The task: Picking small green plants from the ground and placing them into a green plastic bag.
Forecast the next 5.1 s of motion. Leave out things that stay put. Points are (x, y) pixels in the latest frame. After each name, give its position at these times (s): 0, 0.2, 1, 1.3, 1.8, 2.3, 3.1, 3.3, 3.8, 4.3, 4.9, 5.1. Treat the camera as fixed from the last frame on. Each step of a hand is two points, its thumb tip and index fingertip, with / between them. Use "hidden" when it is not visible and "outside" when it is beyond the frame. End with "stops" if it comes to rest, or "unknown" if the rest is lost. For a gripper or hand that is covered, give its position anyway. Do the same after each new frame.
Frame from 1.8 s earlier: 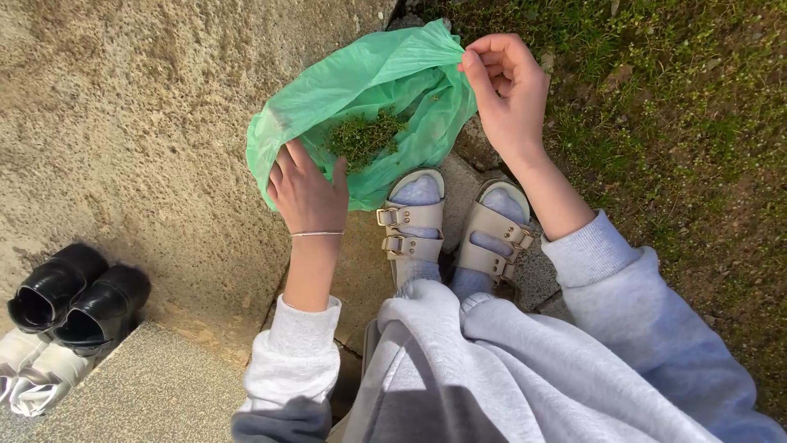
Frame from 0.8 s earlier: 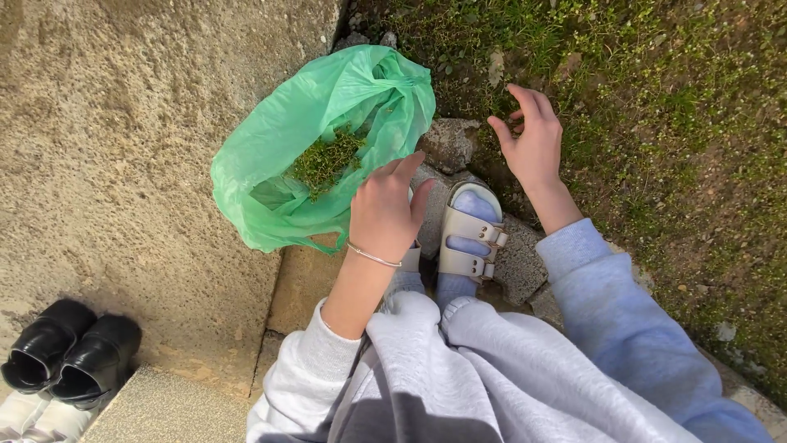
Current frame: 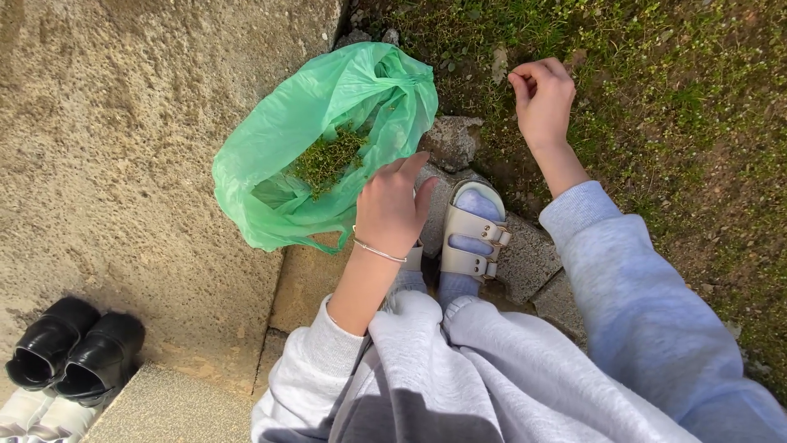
small green sprig: (512, 76) (523, 76) (501, 72) (520, 70) (361, 140) hidden hidden hidden hidden hidden hidden hidden
small green sprig: hidden hidden hidden hidden hidden hidden (459, 35) (475, 32) (382, 140) hidden hidden hidden
small green sprig: hidden hidden hidden hidden hidden hidden hidden hidden hidden hidden (444, 21) (465, 12)
left hand: (431, 180)/(425, 155) (431, 179)/(423, 154) (452, 166)/(450, 147) (450, 156)/(451, 139) (367, 148)/(361, 134) (331, 145)/(329, 131) (367, 147)/(365, 138) (374, 149)/(374, 137) (385, 147)/(377, 131) (333, 154)/(339, 137) (354, 153)/(348, 140) (368, 145)/(367, 134)
right hand: (513, 73)/(512, 73) (525, 77)/(525, 79) (508, 71)/(501, 71) (527, 71)/(522, 69) (376, 156)/(359, 141) (456, 63)/(453, 66) (464, 36)/(462, 38) (480, 31)/(480, 33) (388, 146)/(378, 141) (438, 43)/(437, 26) (444, 25)/(447, 30) (463, 20)/(464, 20)

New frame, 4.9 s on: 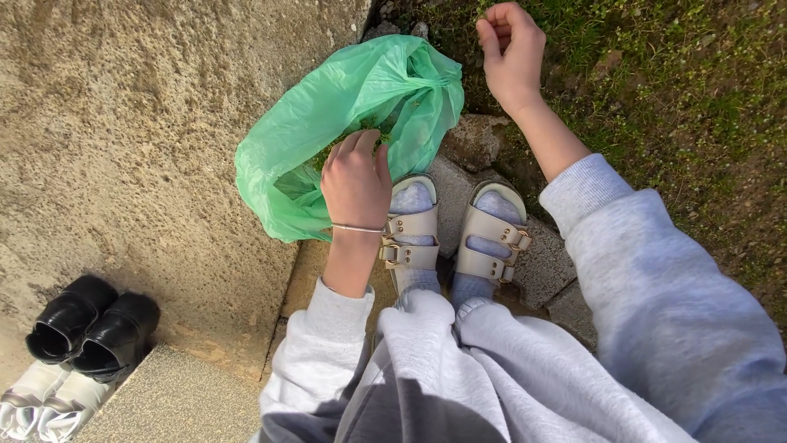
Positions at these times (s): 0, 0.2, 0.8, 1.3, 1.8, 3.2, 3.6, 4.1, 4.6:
small green sprig: (481, 16) (506, 7) hidden hidden hidden hidden hidden hidden hidden
left hand: (380, 149)/(375, 135) (396, 141)/(395, 130) (348, 146)/(349, 133) (383, 140)/(375, 130) (411, 135)/(407, 127) (388, 148)/(383, 138) (408, 146)/(406, 136) (390, 131)/(408, 128) (369, 145)/(361, 132)
right hand: (480, 20)/(483, 26) (504, 15)/(504, 15) (457, 85)/(452, 82) (467, 47)/(465, 44) (495, 52)/(490, 54) (487, 5)/(483, 11) (493, 6)/(491, 10) (408, 133)/(405, 131) (482, 17)/(480, 14)

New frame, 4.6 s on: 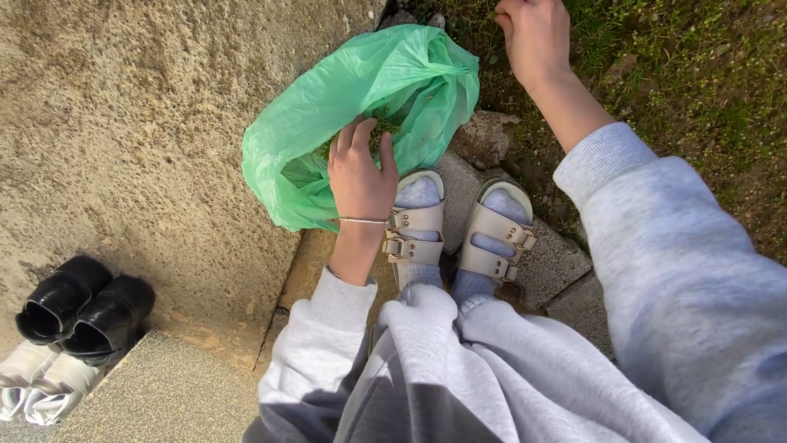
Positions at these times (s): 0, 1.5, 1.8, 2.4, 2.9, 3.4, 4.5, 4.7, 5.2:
small green sprig: hidden hidden hidden (461, 115) (378, 139) hidden hidden hidden hidden
left hand: (383, 135)/(375, 121) (383, 155)/(367, 140) (406, 153)/(393, 138) (446, 138)/(440, 108) (373, 147)/(371, 138) (358, 148)/(361, 144) (376, 149)/(376, 139) (346, 143)/(346, 124) (362, 156)/(355, 140)
right hand: (502, 11)/(500, 8) outside unknown

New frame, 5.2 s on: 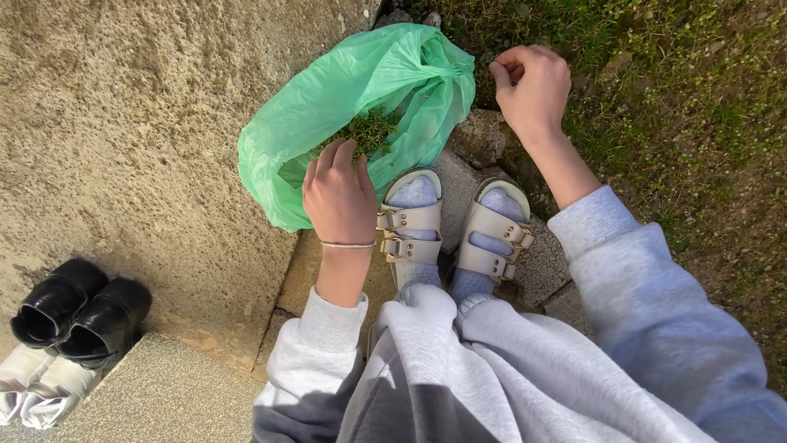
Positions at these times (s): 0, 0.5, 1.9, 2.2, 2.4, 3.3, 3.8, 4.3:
left hand: (359, 160)/(353, 144) (417, 164)/(430, 141) (359, 167)/(358, 159) (371, 166)/(374, 158) (375, 154)/(375, 137) (376, 174)/(364, 158) (410, 170)/(405, 158) (419, 166)/(417, 153)
right hand: (496, 65)/(495, 68) (429, 163)/(418, 154) outside outside (434, 77)/(437, 72) (493, 42)/(493, 37) outside outside

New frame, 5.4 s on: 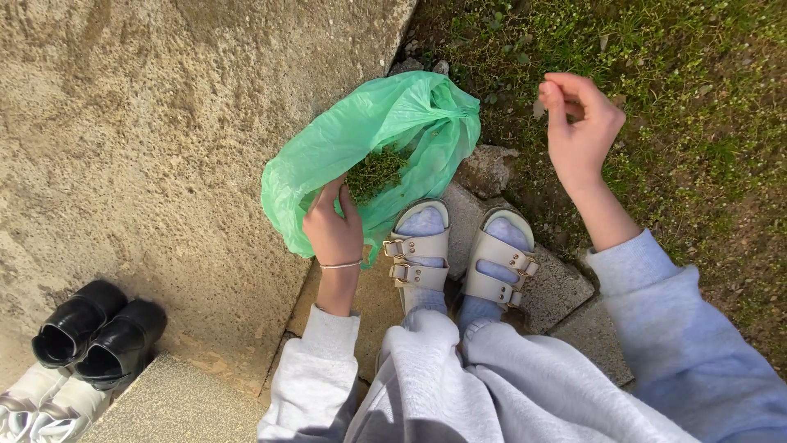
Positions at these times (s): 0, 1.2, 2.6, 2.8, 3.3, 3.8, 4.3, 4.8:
left hand: (341, 187)/(345, 173) (392, 187)/(394, 178) (455, 185)/(451, 172) (508, 156)/(509, 146) (536, 137)/(541, 135) (537, 139)/(542, 135) (497, 128)/(503, 111) (342, 183)/(343, 180)
right hand: (545, 82)/(541, 77) (559, 29)/(564, 19) (549, 86)/(553, 75) (574, 44)/(599, 20) (595, 30)/(594, 35) (582, 20)/(578, 16) (500, 137)/(502, 130) (379, 180)/(367, 163)

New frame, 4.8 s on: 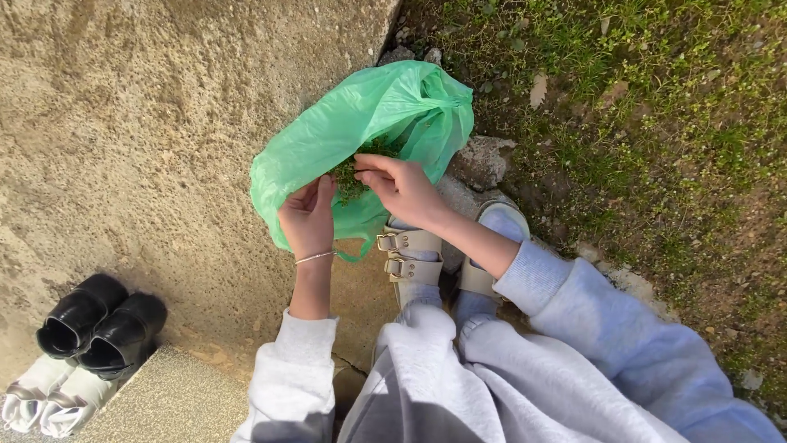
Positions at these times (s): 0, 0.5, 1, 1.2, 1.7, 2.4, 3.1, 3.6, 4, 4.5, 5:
left hand: (331, 177)/(331, 174) (371, 180)/(370, 159) (448, 162)/(443, 156) (450, 165)/(444, 158) (453, 169)/(447, 161) (418, 171)/(424, 162) (334, 211)/(317, 193) (482, 221)/(477, 205) stops
right hand: (367, 174)/(355, 157) (505, 72)/(503, 71) (538, 6)/(539, 8) (565, 4)/(561, 8) (535, 22)/(540, 4) (471, 125)/(469, 122) (346, 202)/(347, 201) (580, 155)/(584, 145) (565, 141)/(585, 132) (579, 139)/(587, 135) (620, 133)/(621, 132)

